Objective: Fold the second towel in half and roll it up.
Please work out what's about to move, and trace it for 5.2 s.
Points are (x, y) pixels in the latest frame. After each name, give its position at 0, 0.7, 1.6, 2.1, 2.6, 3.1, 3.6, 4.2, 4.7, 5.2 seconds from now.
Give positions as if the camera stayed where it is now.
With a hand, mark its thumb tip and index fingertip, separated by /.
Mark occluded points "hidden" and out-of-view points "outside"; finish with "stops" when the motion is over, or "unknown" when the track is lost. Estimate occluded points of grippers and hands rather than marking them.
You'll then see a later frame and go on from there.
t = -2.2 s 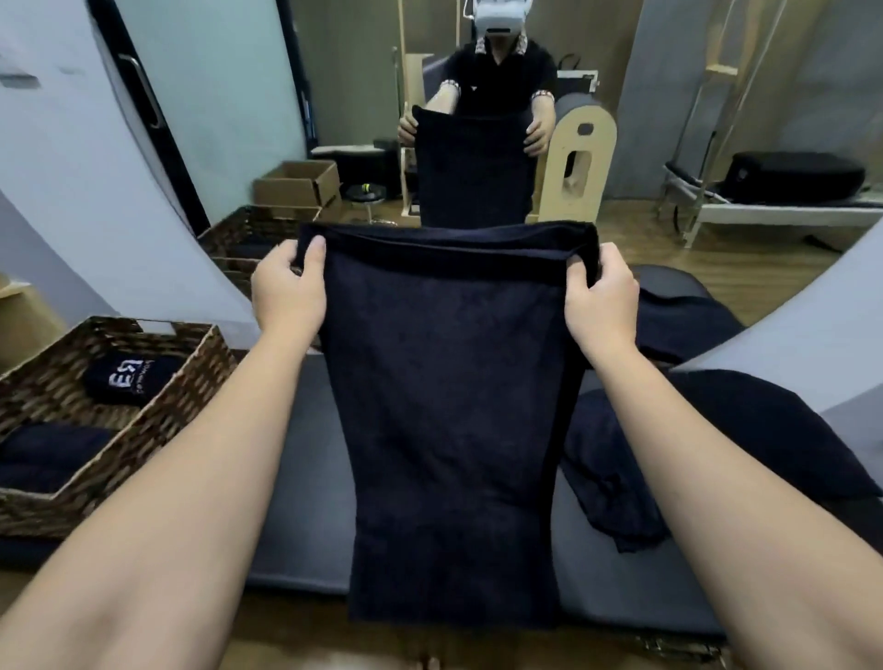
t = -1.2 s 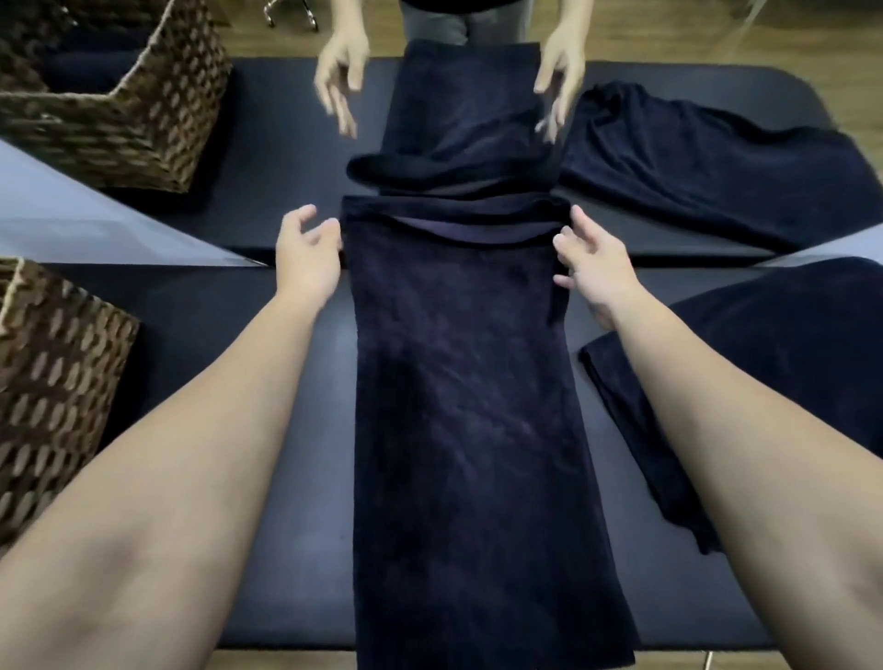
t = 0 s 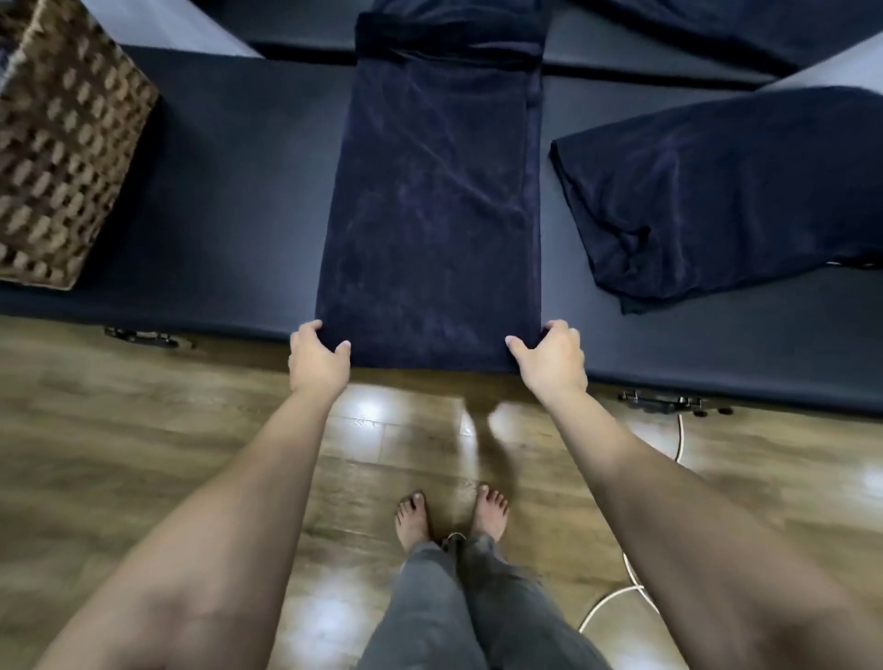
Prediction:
dark navy towel: (436, 214) (428, 220) (417, 230) (416, 221) (418, 221) (424, 227) (423, 236) (424, 239) (425, 246) (424, 253)
left hand: (344, 339)/(318, 324) (312, 357)/(304, 348) (303, 353)/(307, 344) (295, 312)/(298, 326) (294, 292)/(286, 323) (310, 304)/(299, 332) (311, 309)/(300, 330) (354, 356)/(331, 327) (385, 375)/(381, 326) (353, 349)/(358, 331)
right hand: (510, 340)/(542, 335) (514, 365)/(535, 360) (512, 375)/(510, 349) (527, 328)/(528, 340) (530, 306)/(531, 338) (524, 321)/(534, 339) (515, 328)/(524, 338) (493, 360)/(521, 340) (477, 383)/(484, 340) (487, 366)/(489, 337)

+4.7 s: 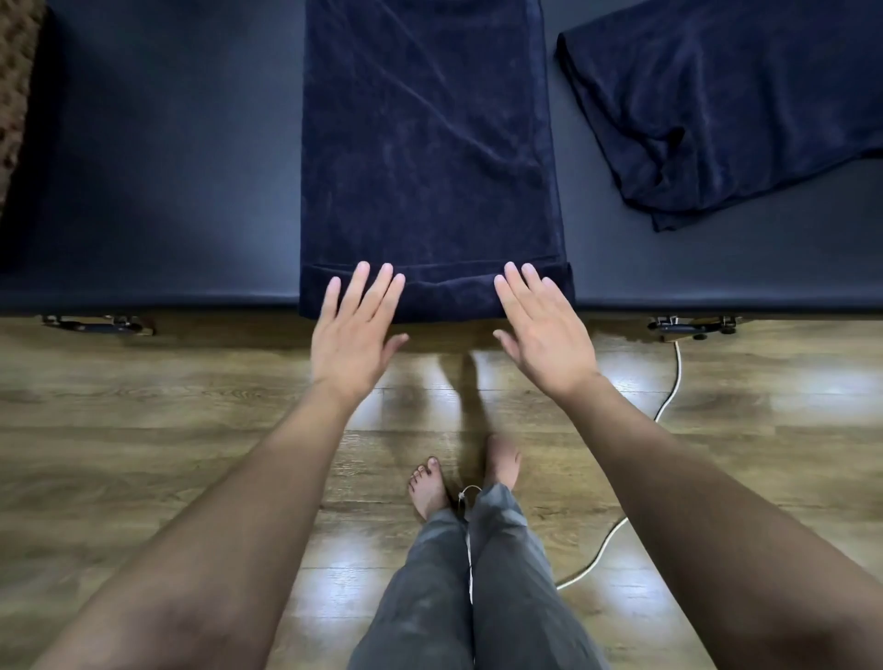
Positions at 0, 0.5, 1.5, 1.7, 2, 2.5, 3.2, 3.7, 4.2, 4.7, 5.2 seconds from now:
left hand: (401, 331)/(390, 275) (361, 305)/(363, 284) (368, 211)/(356, 228) (379, 215)/(369, 235) (416, 262)/(390, 237) (410, 214)/(385, 237) (388, 206)/(371, 249) (376, 206)/(365, 241) (380, 228)/(360, 255) (389, 249)/(371, 252) (367, 191)/(357, 218)
right hand: (506, 327)/(510, 277) (517, 307)/(515, 274) (504, 225)/(524, 239) (502, 212)/(526, 247) (487, 249)/(504, 227) (469, 234)/(493, 224) (482, 209)/(504, 236) (496, 204)/(512, 225) (488, 221)/(511, 247) (498, 244)/(505, 240) (503, 191)/(517, 213)

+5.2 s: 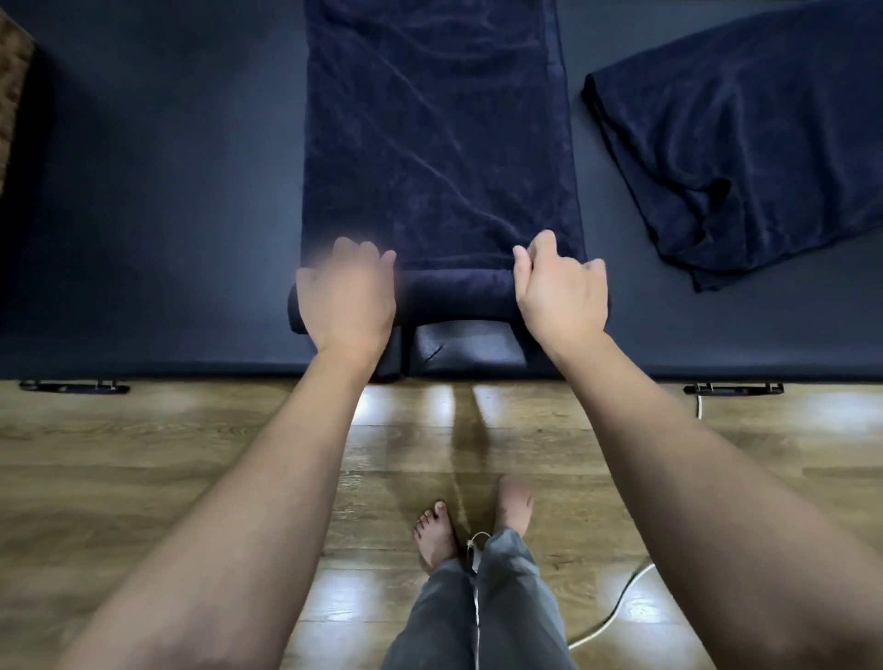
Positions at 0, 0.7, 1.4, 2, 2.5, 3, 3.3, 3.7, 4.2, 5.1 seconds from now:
dark navy towel: (444, 214) (444, 205) (445, 188) (445, 173) (446, 163) (445, 154) (444, 151) (445, 144) (445, 135) (445, 112)
left hand: (379, 252)/(367, 278) (420, 267)/(402, 278) (422, 221)/(404, 252) (410, 191)/(394, 229) (423, 177)/(410, 224) (399, 167)/(377, 207) (389, 141)/(375, 195) (423, 159)/(399, 180) (405, 120)/(395, 173) (415, 99)/(401, 136)
right hand: (530, 250)/(544, 272) (510, 248)/(527, 283) (492, 228)/(512, 256) (501, 187)/(514, 217) (501, 218)/(514, 217) (504, 159)/(518, 202) (498, 170)/(515, 189) (496, 143)/(509, 181) (503, 155)/(513, 163) (482, 102)/(502, 132)

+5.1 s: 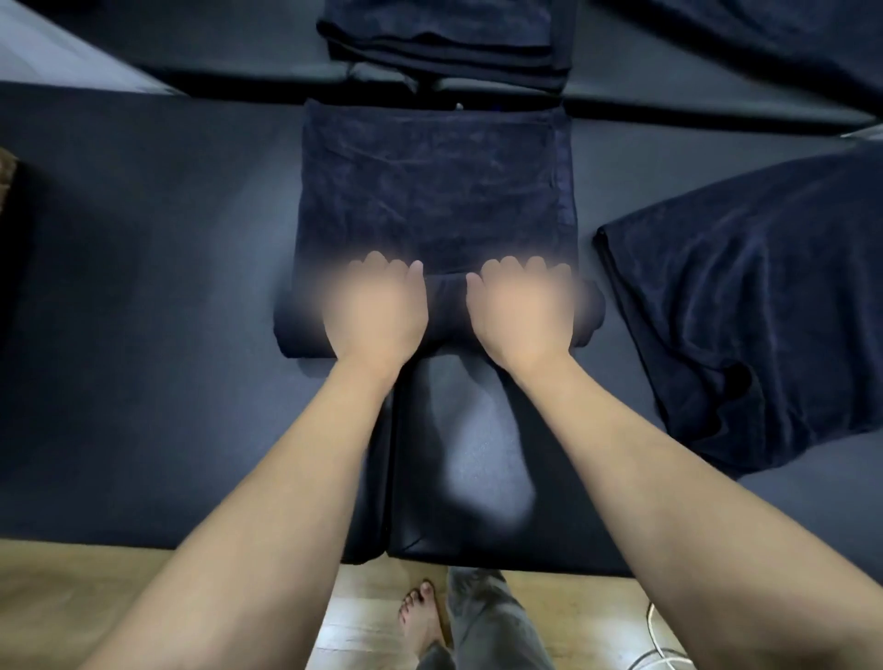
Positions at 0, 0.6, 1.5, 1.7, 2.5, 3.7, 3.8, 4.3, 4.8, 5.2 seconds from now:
dark navy towel: (441, 273) (445, 246) (444, 220) (442, 213) (444, 195) (445, 238) (445, 242) (443, 231) (446, 218) (447, 208)
left hand: (410, 265)/(394, 290) (422, 212)/(406, 264) (428, 196)/(410, 228) (429, 210)/(407, 215) (425, 170)/(406, 193) (431, 193)/(408, 234) (433, 194)/(408, 238) (440, 206)/(415, 227) (434, 162)/(417, 206) (439, 155)/(421, 192)
right hand: (482, 269)/(504, 292) (486, 253)/(499, 254) (479, 203)/(497, 235) (477, 176)/(488, 219) (472, 143)/(486, 188) (470, 191)/(485, 229) (470, 204)/(490, 237) (473, 185)/(486, 219) (474, 180)/(493, 217) (477, 170)/(495, 190)

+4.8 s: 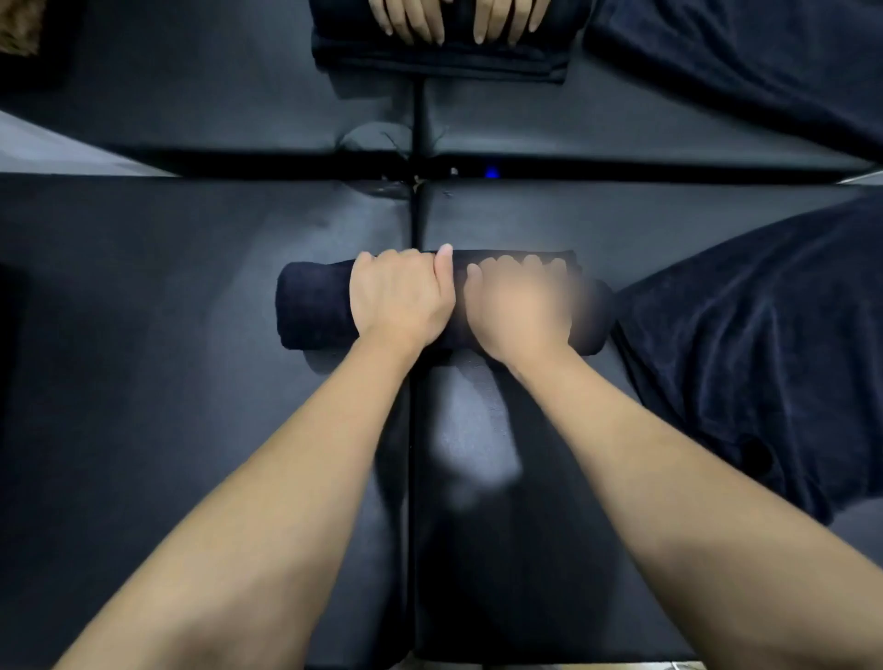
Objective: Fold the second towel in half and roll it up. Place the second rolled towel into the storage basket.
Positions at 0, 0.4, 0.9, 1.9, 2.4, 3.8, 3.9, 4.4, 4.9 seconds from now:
dark navy towel: (453, 304) (453, 293) (449, 281) (453, 336) (469, 348) (247, 388) (159, 436) outside outside
left hand: (438, 253)/(421, 290) (442, 243)/(424, 274) (443, 252)/(429, 265) (436, 272)/(415, 306) (470, 289)/(447, 335) (104, 268)/(195, 318) outside/(110, 355) outside unknown
right hand: (481, 268)/(500, 297) (483, 257)/(500, 269) (478, 232)/(495, 263) (493, 270)/(526, 237) (505, 300)/(558, 313) (115, 288)/(232, 218) outside/(129, 247) unknown

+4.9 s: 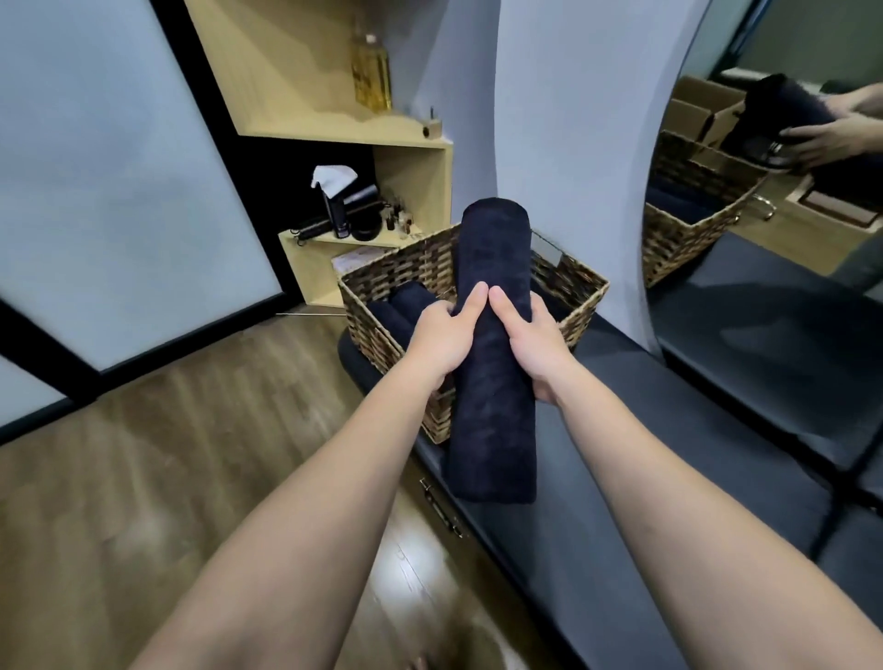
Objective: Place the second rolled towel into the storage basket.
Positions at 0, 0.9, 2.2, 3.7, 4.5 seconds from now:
dark navy towel: (493, 352) (474, 213) (480, 302) (482, 317) (483, 318)
left hand: (485, 282)/(475, 327) (463, 163)/(451, 187) (465, 294)/(466, 319) (497, 298)/(489, 293) (544, 361)/(537, 346)
right hand: (490, 286)/(496, 288) (471, 166)/(474, 172) (470, 293)/(470, 293) (505, 314)/(505, 319) (519, 323)/(519, 342)

